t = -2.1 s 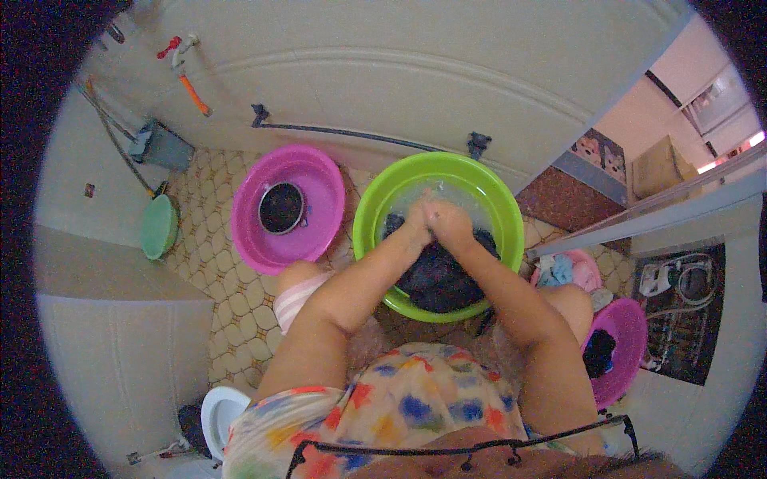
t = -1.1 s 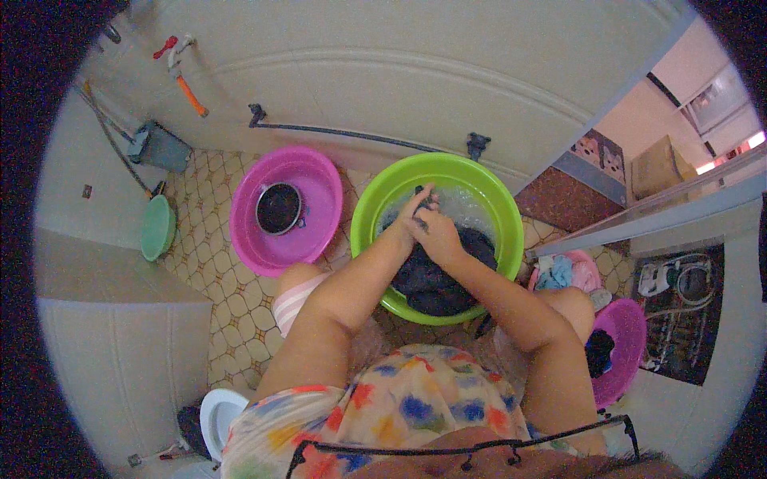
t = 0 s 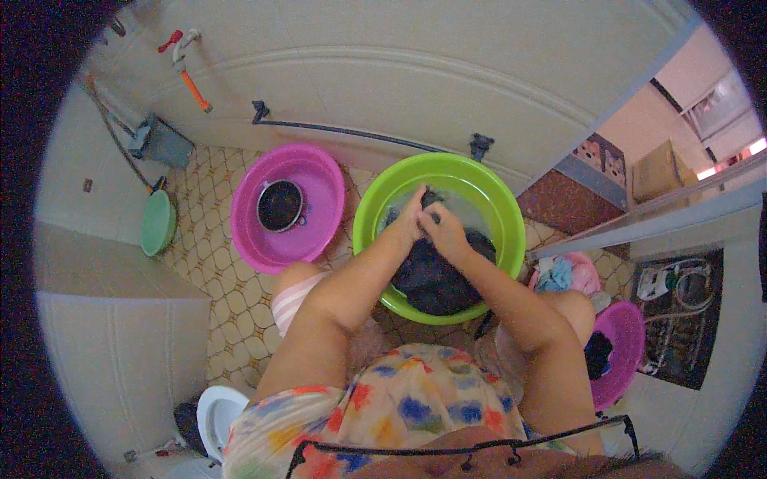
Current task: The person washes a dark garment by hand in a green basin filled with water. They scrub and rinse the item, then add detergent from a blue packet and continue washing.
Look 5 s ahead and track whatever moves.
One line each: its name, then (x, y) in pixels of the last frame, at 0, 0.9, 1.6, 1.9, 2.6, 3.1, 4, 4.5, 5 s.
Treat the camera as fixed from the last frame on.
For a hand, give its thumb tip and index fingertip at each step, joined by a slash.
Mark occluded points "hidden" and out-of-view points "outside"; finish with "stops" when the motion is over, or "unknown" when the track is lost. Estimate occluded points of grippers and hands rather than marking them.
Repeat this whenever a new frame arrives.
dark garment: (439, 273) (447, 265) (444, 268) (443, 263) (444, 266) (444, 266) (427, 253) stops
blue detergent packet: hidden hidden (498, 222) (497, 211) (526, 167) (475, 164) (480, 156) (482, 157) (490, 154)
left hand: (427, 186)/(440, 192) (451, 225)/(446, 225) (428, 226)/(424, 234) (430, 227)/(428, 233) (457, 220)/(446, 182) (456, 201)/(455, 194) (438, 228)/(435, 206) (441, 254)/(430, 243) (441, 256)/(432, 244)
right hand: (422, 217)/(427, 216) (496, 187)/(499, 192) (510, 227)/(508, 229) (510, 215)/(510, 214) (559, 167)/(567, 166) (530, 183)/(546, 162) (487, 181)/(494, 166) (496, 180)/(512, 165) (497, 178)/(511, 163)

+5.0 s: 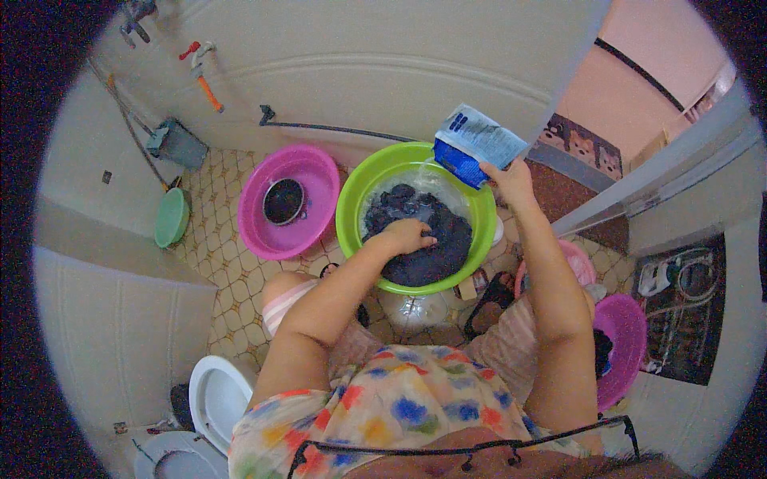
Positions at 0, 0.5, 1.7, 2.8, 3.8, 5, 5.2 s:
blue detergent packet: (477, 146) (458, 157) (507, 172) (490, 196) hidden (495, 181) (495, 181)
left hand: (434, 243)/(427, 233) (443, 193)/(443, 188) (427, 206)/(425, 190) (395, 204)/(399, 187) (411, 173)/(408, 162) (412, 176)/(416, 173) (407, 179)/(408, 173)
right hand: (483, 167)/(497, 154) (464, 179)/(466, 170) (522, 167)/(526, 162) (500, 201)/(501, 196) (438, 185)/(445, 174) (428, 183)/(438, 186) (425, 207)/(432, 202)

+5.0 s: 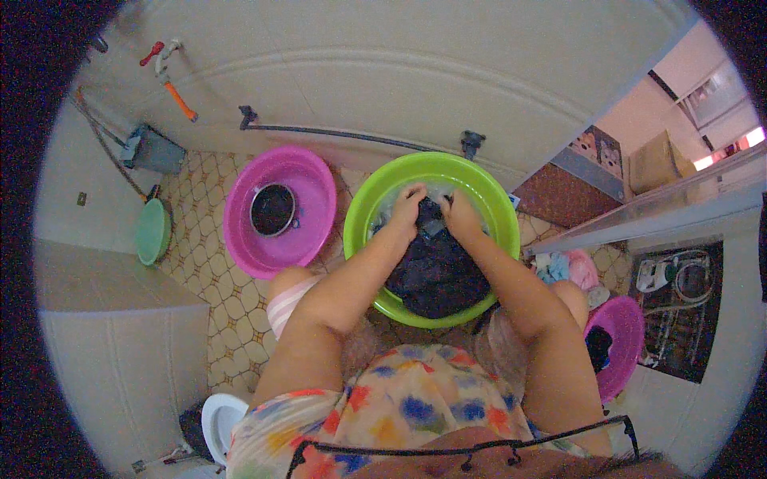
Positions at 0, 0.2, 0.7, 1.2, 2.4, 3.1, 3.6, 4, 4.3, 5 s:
right hand: (441, 202)/(450, 203) (436, 224)/(442, 217) (416, 219)/(426, 216) (441, 208)/(449, 204) (434, 212)/(434, 197) (403, 225)/(409, 224) (433, 207)/(439, 203) (435, 204)/(439, 196) (401, 219)/(401, 215) (434, 221)/(437, 207)

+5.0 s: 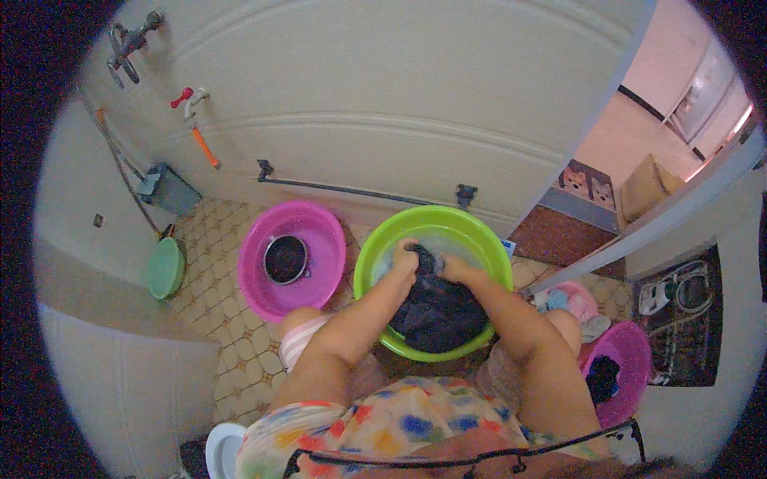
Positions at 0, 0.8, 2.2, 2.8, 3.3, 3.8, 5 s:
dark garment: (436, 305) (440, 310) (440, 298) (433, 282) (437, 288) (442, 302) (439, 304)
left hand: (419, 254)/(417, 243) (432, 240)/(446, 244) (429, 232)/(439, 237) (401, 196)/(407, 197) (418, 236)/(413, 225) (420, 239)/(427, 235) (423, 240)/(427, 234)
right hand: (439, 270)/(441, 257) (427, 250)/(434, 252) (438, 230)/(443, 233) (447, 247)/(445, 245) (455, 233)/(456, 212) (437, 244)/(444, 235) (439, 247)/(447, 241)

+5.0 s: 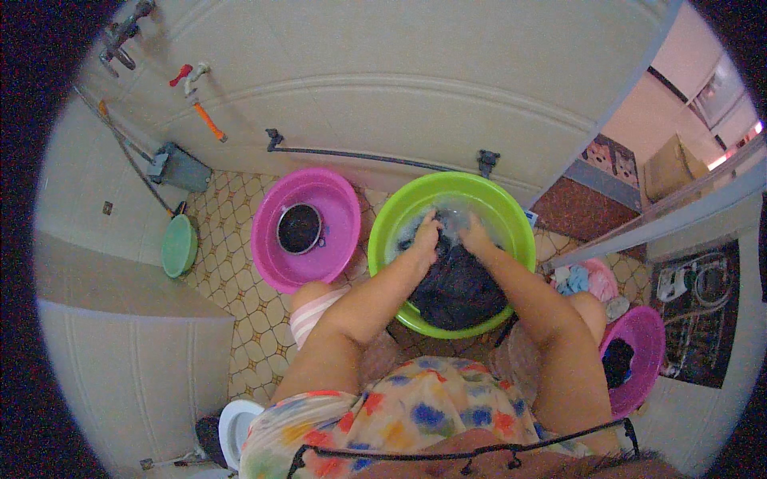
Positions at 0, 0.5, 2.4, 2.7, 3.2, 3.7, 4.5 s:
dark garment: (455, 285) (454, 292) (460, 278) (458, 286) (459, 273) (451, 264) (454, 279)
left hand: (440, 219)/(444, 212) (441, 210)/(457, 217) (437, 218)/(438, 205) (443, 210)/(453, 212) (438, 202)/(455, 208) (409, 187)/(423, 191) (435, 215)/(442, 207)
right hand: (456, 226)/(464, 220) (439, 232)/(448, 235) (466, 227)/(472, 221) (437, 229)/(442, 220) (461, 207)/(468, 198) (463, 234)/(465, 212) (459, 225)/(464, 215)

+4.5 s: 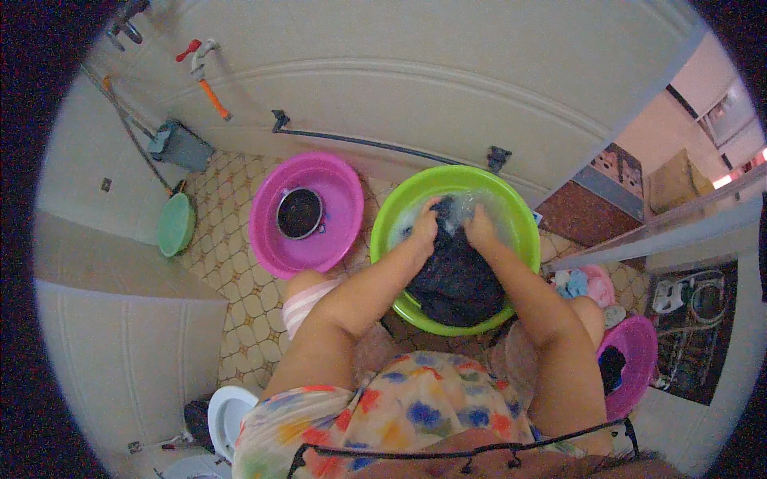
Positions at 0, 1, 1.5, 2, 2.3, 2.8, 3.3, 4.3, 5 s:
left hand: (440, 208)/(447, 201) (441, 208)/(448, 199) (440, 197)/(452, 205) (446, 208)/(452, 204) (439, 206)/(449, 201) (445, 197)/(460, 202) (448, 212)/(450, 202) (447, 204)/(459, 213) (450, 204)/(458, 205)
right hand: (463, 219)/(469, 210) (466, 235)/(469, 220) (432, 239)/(439, 239) (470, 218)/(475, 216) (471, 224)/(475, 214) (434, 241)/(442, 239) (468, 224)/(473, 215) (460, 214)/(463, 213) (456, 223)/(461, 220)

